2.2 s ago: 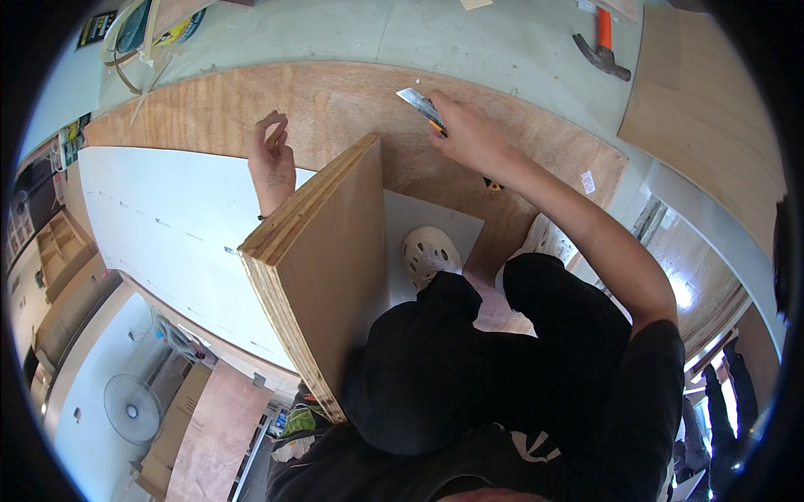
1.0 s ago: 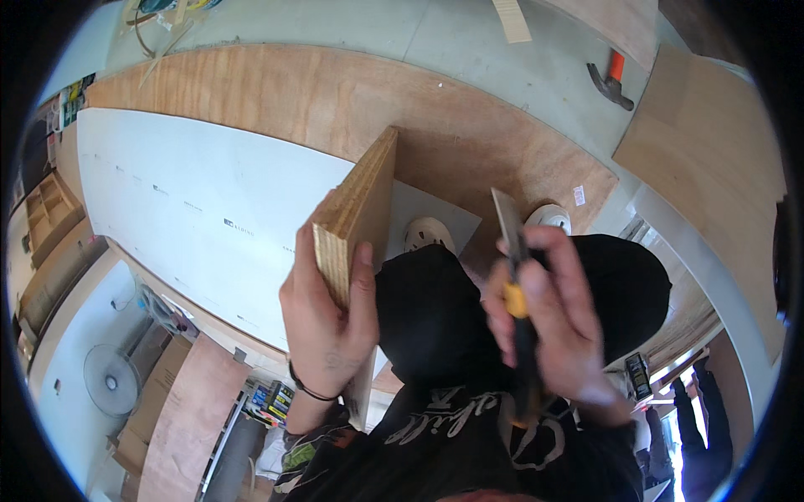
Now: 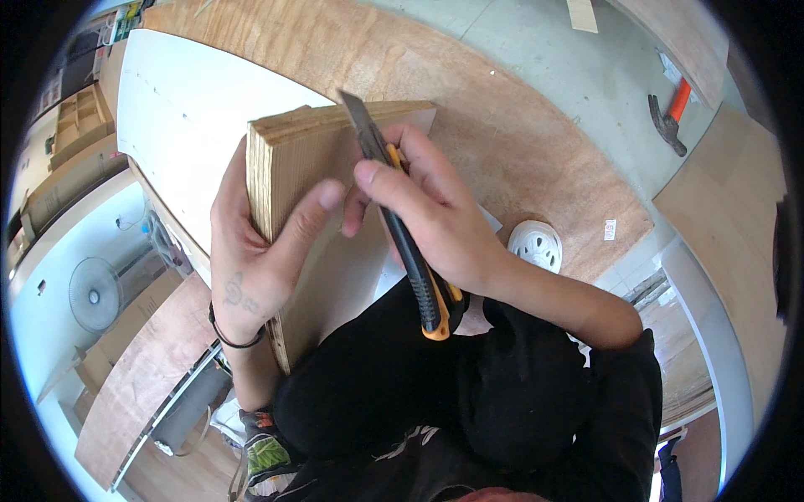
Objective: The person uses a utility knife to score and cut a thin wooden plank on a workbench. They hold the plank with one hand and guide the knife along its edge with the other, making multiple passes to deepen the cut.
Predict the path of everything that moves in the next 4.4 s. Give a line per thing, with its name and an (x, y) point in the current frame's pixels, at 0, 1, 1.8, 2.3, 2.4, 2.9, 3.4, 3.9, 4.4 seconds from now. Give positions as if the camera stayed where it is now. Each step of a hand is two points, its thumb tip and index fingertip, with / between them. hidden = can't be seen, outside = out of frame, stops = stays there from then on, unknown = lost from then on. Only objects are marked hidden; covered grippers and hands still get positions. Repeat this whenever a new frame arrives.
black and yellow utility knife: (400, 226) (389, 233) (398, 239) (393, 240) (389, 239) (394, 251) (386, 242) (401, 237) (389, 243)
left hand: (340, 188)/(313, 136) (331, 194)/(311, 159) (335, 198)/(316, 162) (325, 213)/(320, 161) (327, 211)/(321, 159) (331, 201)/(320, 153) (328, 204)/(318, 160) stops
right hand: (367, 162)/(356, 160) (370, 139)/(349, 175) (374, 144)/(354, 191) (367, 138)/(349, 192) (375, 145)/(358, 194) (382, 162)/(363, 196) (373, 146)/(351, 186) (397, 142)/(368, 187) (377, 150)/(350, 187)

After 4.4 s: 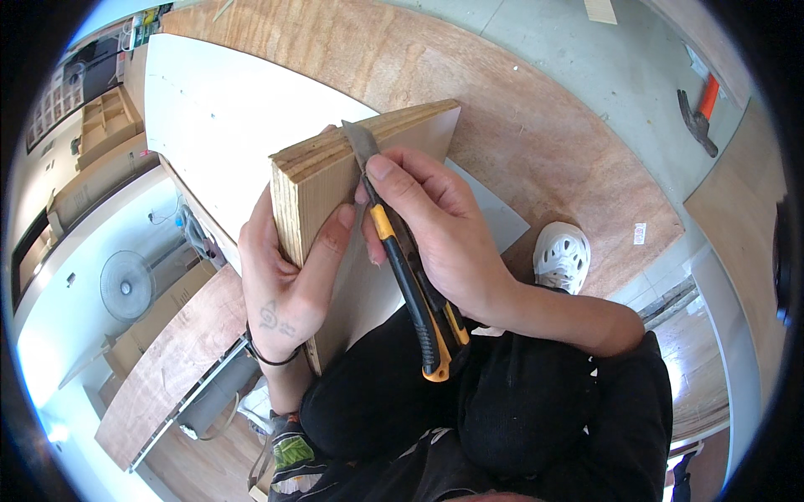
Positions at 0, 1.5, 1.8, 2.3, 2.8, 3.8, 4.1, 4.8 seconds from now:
thick plywood board: (350, 226) (350, 243) stops
black and yellow utility knife: (397, 255) (395, 272) (386, 268) (397, 265) (396, 265) (393, 274) (393, 274) (393, 284)
left hand: (342, 217)/(331, 172) (345, 226)/(336, 194) (344, 213)/(337, 186) (350, 213)/(343, 180) (349, 214)/(342, 186) stops
right hand: (383, 163)/(359, 199) (374, 174)/(356, 219) (366, 163)/(342, 211) (381, 168)/(360, 207) (382, 167)/(361, 207) (370, 164)/(351, 212) (367, 168)/(349, 213) (359, 167)/(345, 225)

